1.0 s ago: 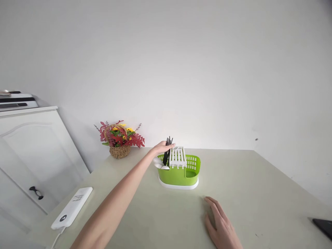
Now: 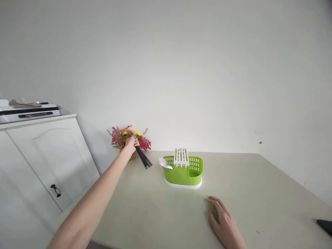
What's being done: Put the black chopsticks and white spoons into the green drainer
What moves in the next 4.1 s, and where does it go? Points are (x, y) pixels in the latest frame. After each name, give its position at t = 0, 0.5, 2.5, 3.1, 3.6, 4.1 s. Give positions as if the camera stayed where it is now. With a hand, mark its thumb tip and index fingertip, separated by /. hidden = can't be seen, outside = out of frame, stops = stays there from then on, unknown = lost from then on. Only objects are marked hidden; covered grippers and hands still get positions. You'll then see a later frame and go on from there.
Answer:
bunch of white spoons: (164, 163) (164, 163) (168, 167) (169, 165) (155, 147) hidden
black chopsticks: (142, 155) (123, 201) (128, 207) stops
left hand: (136, 131)/(137, 132) (137, 173)/(136, 179) (176, 172)/(170, 170) (175, 166)/(169, 167) (149, 134)/(149, 143) unknown
right hand: (211, 212)/(207, 203) (211, 212)/(207, 206) (213, 213)/(208, 211) stops

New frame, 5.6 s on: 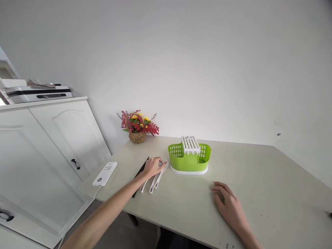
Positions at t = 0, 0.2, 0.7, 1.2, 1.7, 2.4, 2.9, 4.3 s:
green plastic drainer: (189, 159) (189, 159) (189, 157) (171, 147) (161, 146) (157, 147) stops
left hand: (166, 162)/(162, 164) (163, 150)/(161, 152) (208, 156)/(202, 144) (169, 140)/(172, 132) (158, 139)/(159, 132) (187, 199)/(184, 210) (184, 196)/(182, 207) unknown
right hand: (217, 194)/(212, 191) (217, 194)/(212, 192) (217, 194)/(212, 192) (217, 193)/(212, 192) (217, 194)/(212, 193) (218, 194)/(215, 193) (217, 199)/(213, 196) (218, 203)/(216, 198)

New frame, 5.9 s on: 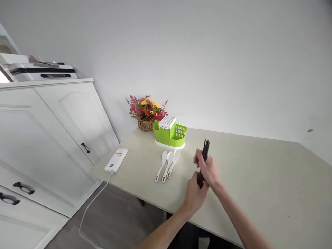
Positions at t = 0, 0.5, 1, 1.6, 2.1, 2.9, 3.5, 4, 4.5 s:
bunch of white spoons: (168, 165) (168, 165) (168, 165) (168, 165) (168, 165) (171, 159) (171, 157) (224, 163) (238, 178)
black chopsticks: (203, 164) (211, 178) (214, 179) (218, 180) (223, 175) stops
left hand: (208, 181)/(206, 183) (214, 195)/(211, 176) (221, 195)/(212, 175) (228, 198)/(215, 175) (180, 179)/(181, 169) (175, 166)/(167, 165) (166, 169)/(170, 166) (217, 183)/(222, 174) (244, 194)/(236, 178)
right hand: (198, 151)/(197, 163) (207, 161)/(207, 165) (209, 163)/(210, 162) (217, 165)/(218, 160) (220, 167)/(218, 163) (231, 185)/(228, 182) (232, 185)/(229, 182) (216, 159)/(224, 153) (237, 167)/(234, 163)

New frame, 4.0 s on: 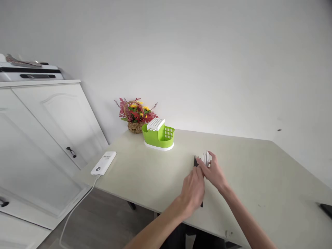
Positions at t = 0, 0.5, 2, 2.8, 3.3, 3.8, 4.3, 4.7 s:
green plastic drainer: (158, 136) (158, 136) (190, 134) (214, 139) (210, 140) (211, 143) stops
bunch of white spoons: (205, 162) (219, 176) (218, 177) (218, 179) stops
pair of black chopsticks: hidden hidden hidden hidden hidden (191, 177) (184, 174) (182, 164)
left hand: (199, 182)/(204, 172) (222, 190)/(215, 175) (194, 126)/(192, 121) (207, 131)/(210, 128) (196, 176)/(189, 180) (192, 177)/(188, 178) (184, 174)/(182, 173) (178, 171)/(180, 177)
right hand: (199, 159)/(206, 153) (218, 165)/(217, 162) (226, 168)/(227, 167) (237, 181)/(235, 175) (233, 158)/(233, 145) (229, 158)/(222, 148) (232, 160)/(227, 148) (232, 161)/(223, 148)

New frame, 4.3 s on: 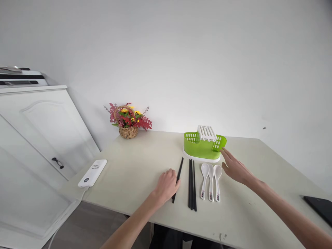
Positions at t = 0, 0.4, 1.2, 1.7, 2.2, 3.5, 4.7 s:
pair of black chopsticks: (178, 179) (176, 169) (180, 171) (187, 173) (202, 141) (197, 129) (197, 129)
left hand: (178, 179)/(176, 179) (172, 176)/(174, 182) (182, 179)/(183, 180) (185, 186)/(185, 186) (179, 187)/(182, 189) (180, 187)/(182, 192) (181, 188)/(181, 194)
right hand: (224, 161)/(218, 149) (222, 163)/(214, 150) (177, 159)/(187, 168) (185, 161)/(194, 170) (209, 124)/(213, 132) (198, 151)/(198, 155) unknown

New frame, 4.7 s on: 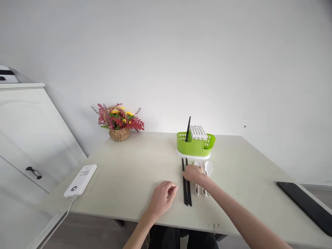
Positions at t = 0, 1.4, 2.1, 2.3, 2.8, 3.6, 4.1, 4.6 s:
pair of black chopsticks: hidden (169, 170) (173, 172) (174, 171) (179, 164) (181, 147) (187, 116) (188, 126)
left hand: (177, 187)/(178, 193) (170, 161)/(173, 159) (176, 165)/(179, 164) (176, 162)/(178, 162) (174, 147)/(175, 147) (172, 135)/(170, 138) (189, 110)/(182, 112) (191, 121)/(187, 122)

